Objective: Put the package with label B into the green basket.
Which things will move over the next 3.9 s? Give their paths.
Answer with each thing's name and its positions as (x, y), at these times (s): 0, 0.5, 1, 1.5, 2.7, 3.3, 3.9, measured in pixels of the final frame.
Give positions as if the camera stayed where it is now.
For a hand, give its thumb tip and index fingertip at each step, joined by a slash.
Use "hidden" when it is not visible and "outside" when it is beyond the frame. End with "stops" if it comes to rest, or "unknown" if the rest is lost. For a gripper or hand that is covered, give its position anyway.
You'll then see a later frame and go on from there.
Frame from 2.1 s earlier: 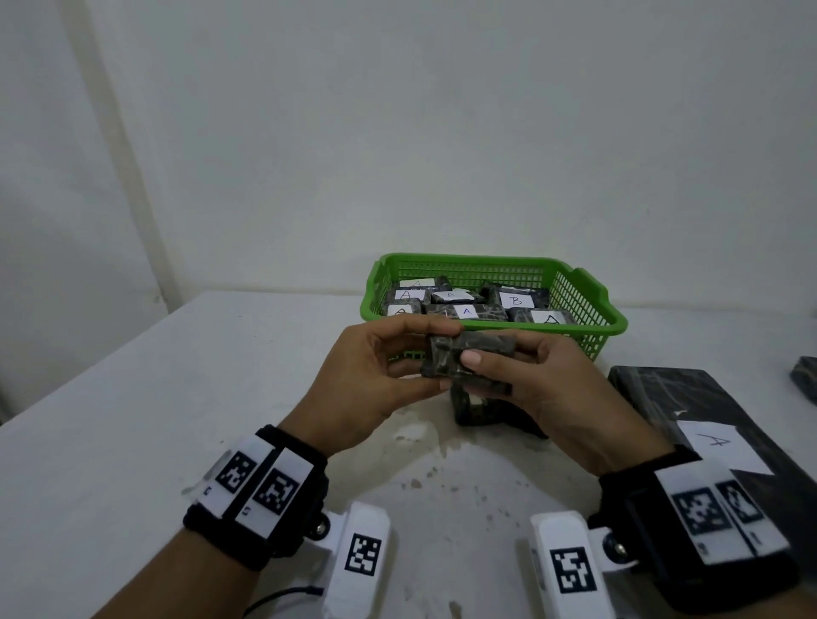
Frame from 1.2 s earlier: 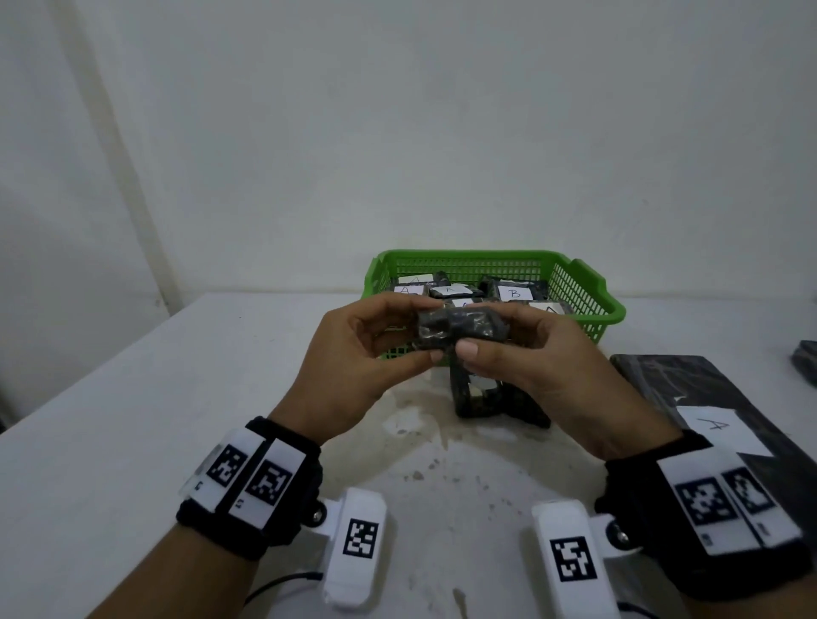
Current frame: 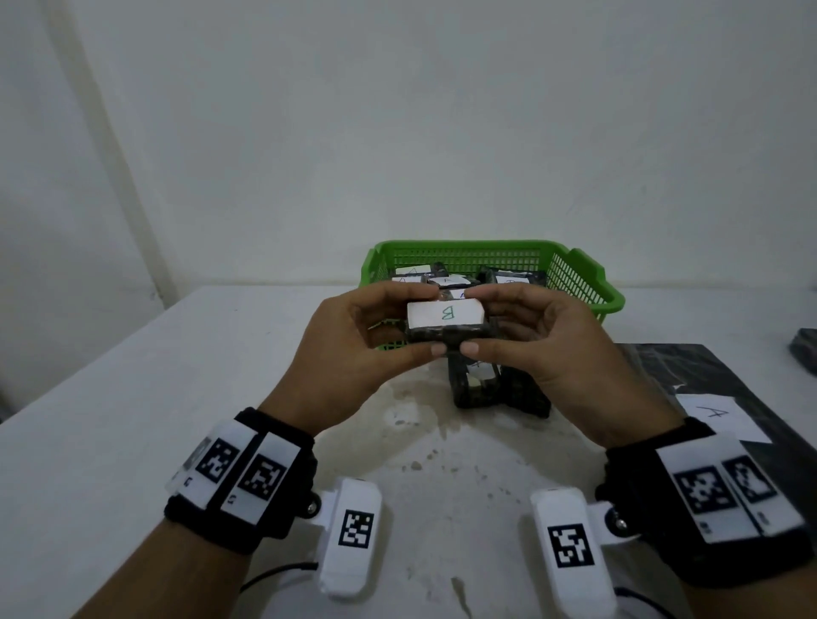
right hand: (473, 353)/(471, 296) (482, 325)/(469, 310) (466, 328)/(460, 303) (460, 333)/(463, 281) (447, 350)/(445, 309) (460, 362)/(456, 282) (456, 315)/(455, 284)

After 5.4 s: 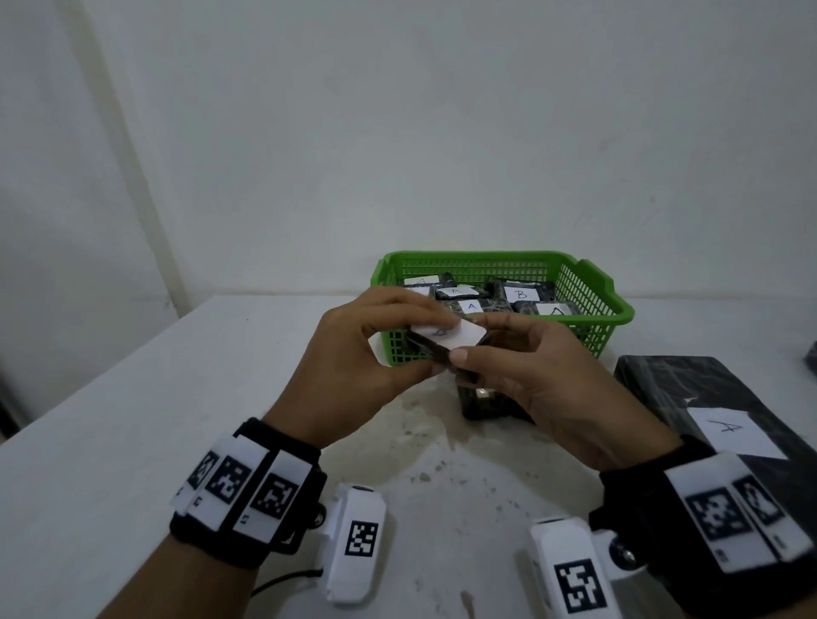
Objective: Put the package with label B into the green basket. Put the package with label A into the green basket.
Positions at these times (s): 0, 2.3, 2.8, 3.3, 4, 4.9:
small dark package with label B: (447, 343) (470, 275) stops
dark package with red label A: (537, 402) (537, 402) (537, 402) (537, 402) (537, 402) (513, 308)
left hand: (449, 365)/(454, 311) (389, 259)/(385, 260) (381, 268)/(378, 270) (410, 236)/(403, 231) (545, 334)/(528, 304) (520, 284)/(509, 271)
right hand: (463, 361)/(458, 329) (473, 272)/(486, 271) (469, 274)/(496, 278) (478, 226)/(499, 230) (582, 354)/(539, 312) (546, 288)/(548, 263)

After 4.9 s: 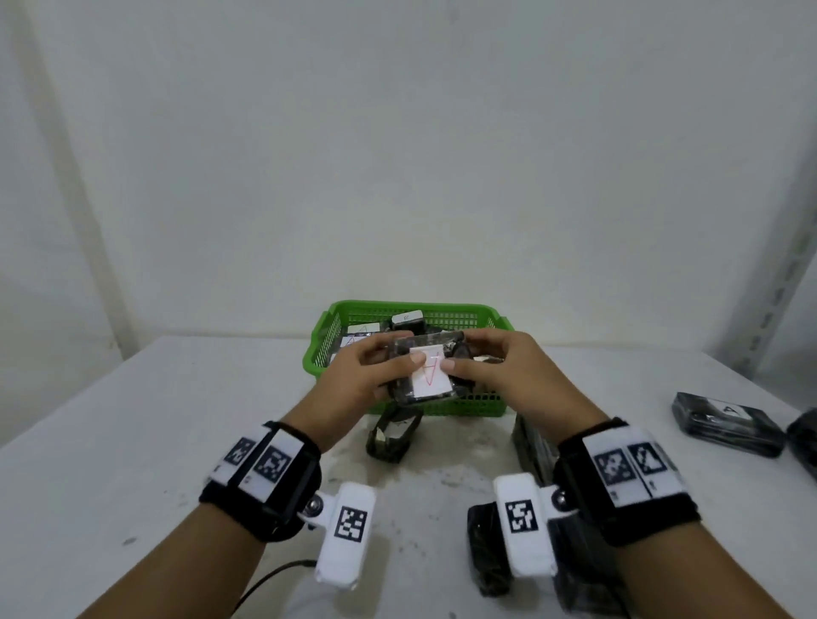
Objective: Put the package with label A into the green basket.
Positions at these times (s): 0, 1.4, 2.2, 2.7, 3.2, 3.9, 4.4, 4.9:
dark package with red label A: (429, 368) (380, 394) (385, 398) (381, 395) (382, 392) (380, 408) (380, 399) (385, 405)
left hand: (418, 360)/(417, 343) (356, 399)/(364, 375) (367, 403)/(370, 380) (371, 417)/(374, 382) (367, 435)/(363, 370) (359, 401)/(370, 382) (363, 415)/(361, 370) (362, 402)/(367, 382)
right hand: (441, 362)/(447, 339) (385, 393)/(394, 371) (391, 399)/(396, 375) (386, 412)/(391, 379) (388, 399)/(384, 385) (385, 412)/(387, 391) (382, 413)/(392, 374) (383, 408)/(387, 382)

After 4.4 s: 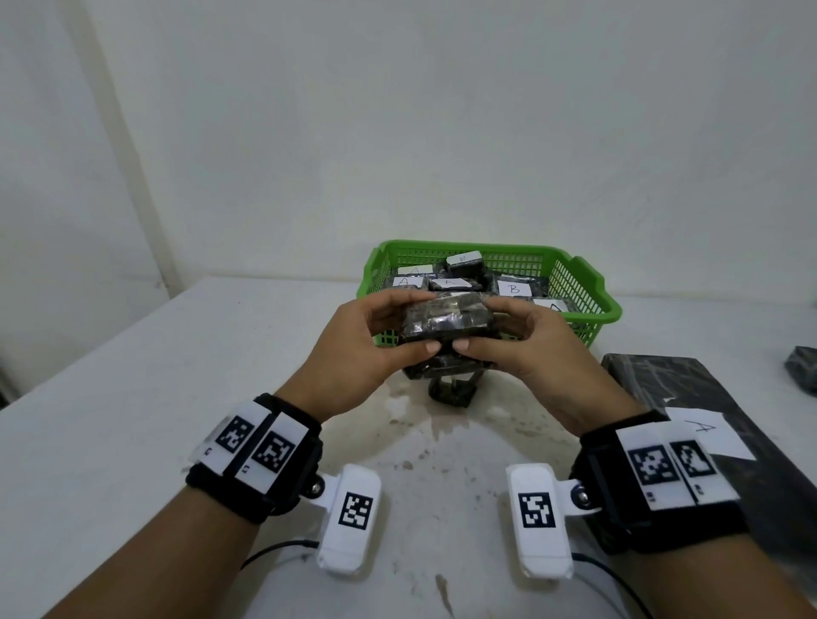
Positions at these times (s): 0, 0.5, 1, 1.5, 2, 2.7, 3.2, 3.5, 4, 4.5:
dark package with red label A: (447, 334) (453, 341) (454, 328) (443, 318) (427, 311) (441, 325) (443, 317) (431, 327) (451, 318) (443, 324)
left hand: (434, 347)/(431, 298) (434, 332)/(435, 313) (436, 341)/(427, 301) (448, 336)/(423, 287) (430, 310)/(427, 282) (428, 335)/(428, 293) (433, 365)/(422, 280) (418, 330)/(415, 281) (437, 346)/(439, 293) (430, 339)/(425, 284)
right hand: (456, 346)/(464, 305) (462, 338)/(458, 314) (466, 336)/(463, 307) (455, 326)/(467, 297) (444, 332)/(436, 313) (448, 344)/(452, 302) (461, 312)/(446, 319) (451, 341)/(450, 299) (461, 317)/(465, 298) (460, 354)/(460, 284)

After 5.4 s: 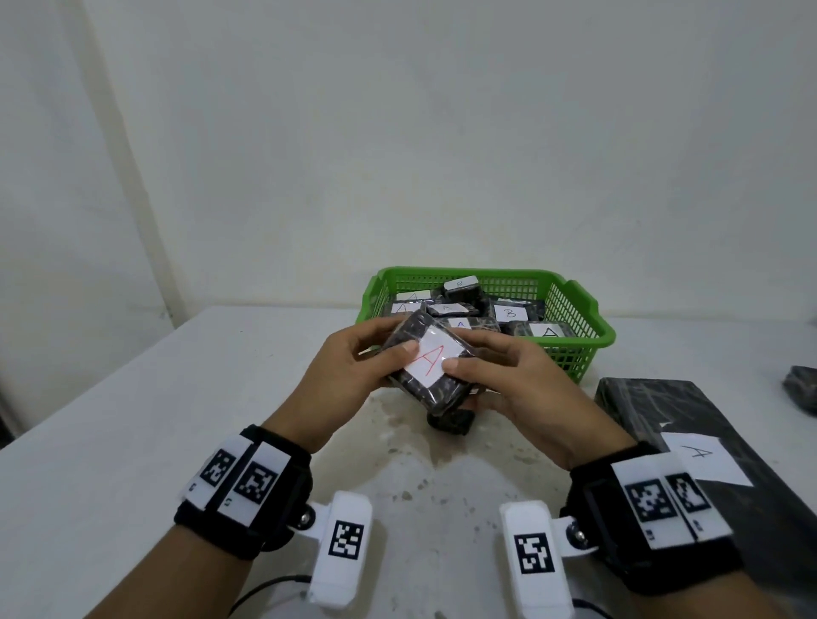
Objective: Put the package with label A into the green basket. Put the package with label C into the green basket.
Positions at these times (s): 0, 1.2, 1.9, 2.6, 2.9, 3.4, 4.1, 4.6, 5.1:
dark package with red label A: (430, 361) (436, 285) (407, 284) stops
left hand: (410, 345)/(415, 322) (380, 286)/(375, 291) (374, 290)/(374, 302) (372, 291)/(379, 304) (372, 290)/(379, 302) (385, 278)/(375, 303) (462, 289)/(444, 282) (577, 388)/(550, 334) (574, 522)/(609, 473)
right hand: (447, 366)/(442, 337) (446, 275)/(451, 282) (410, 281)/(420, 284) (391, 282)/(415, 287) (387, 277)/(412, 285) (420, 265)/(427, 254) (503, 267)/(540, 235) (603, 368)/(630, 313) (603, 554)/(614, 494)

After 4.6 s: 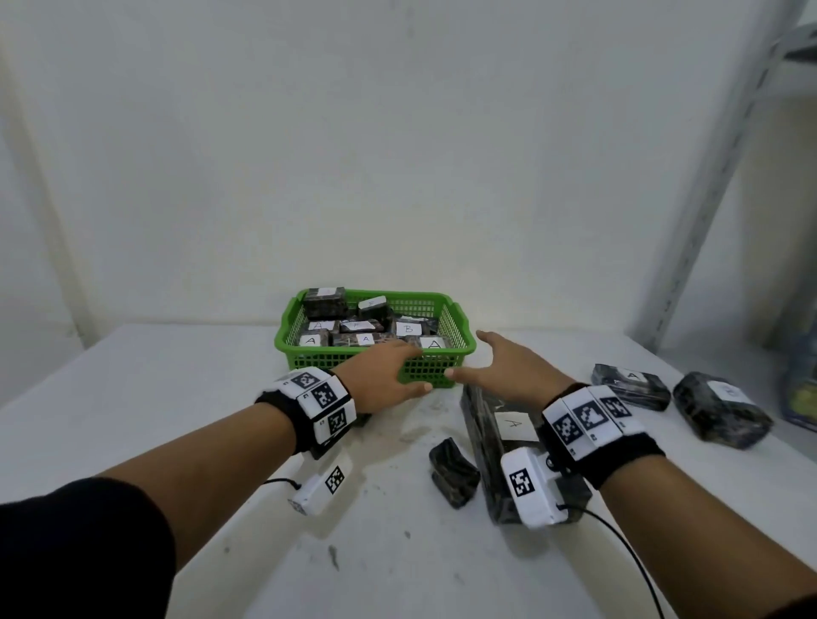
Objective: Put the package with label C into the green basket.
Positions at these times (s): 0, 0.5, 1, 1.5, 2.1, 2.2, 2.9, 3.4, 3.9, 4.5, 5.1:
small dark plastic-wrapped package: (453, 471) (448, 472) (414, 397) (359, 376) (346, 358) (345, 365) (344, 375) (346, 378) stops
left hand: (435, 385)/(424, 347) (429, 476)/(457, 443) (405, 396)/(406, 390) (348, 377)/(356, 367) (337, 360)/(345, 362) (336, 361)/(347, 363) (333, 359)/(348, 367) (336, 362)/(350, 367) (339, 379)/(346, 358) (341, 387)/(345, 357) (342, 388)/(347, 358)
right hand: (447, 370)/(473, 332) (444, 493)/(459, 456) (411, 423)/(418, 375) (357, 387)/(359, 360) (342, 377)/(348, 348) (341, 380)/(347, 351) (351, 385)/(355, 355) (344, 387)/(352, 357) (355, 375)/(361, 359) (356, 376)/(359, 364) (349, 377)/(357, 366)

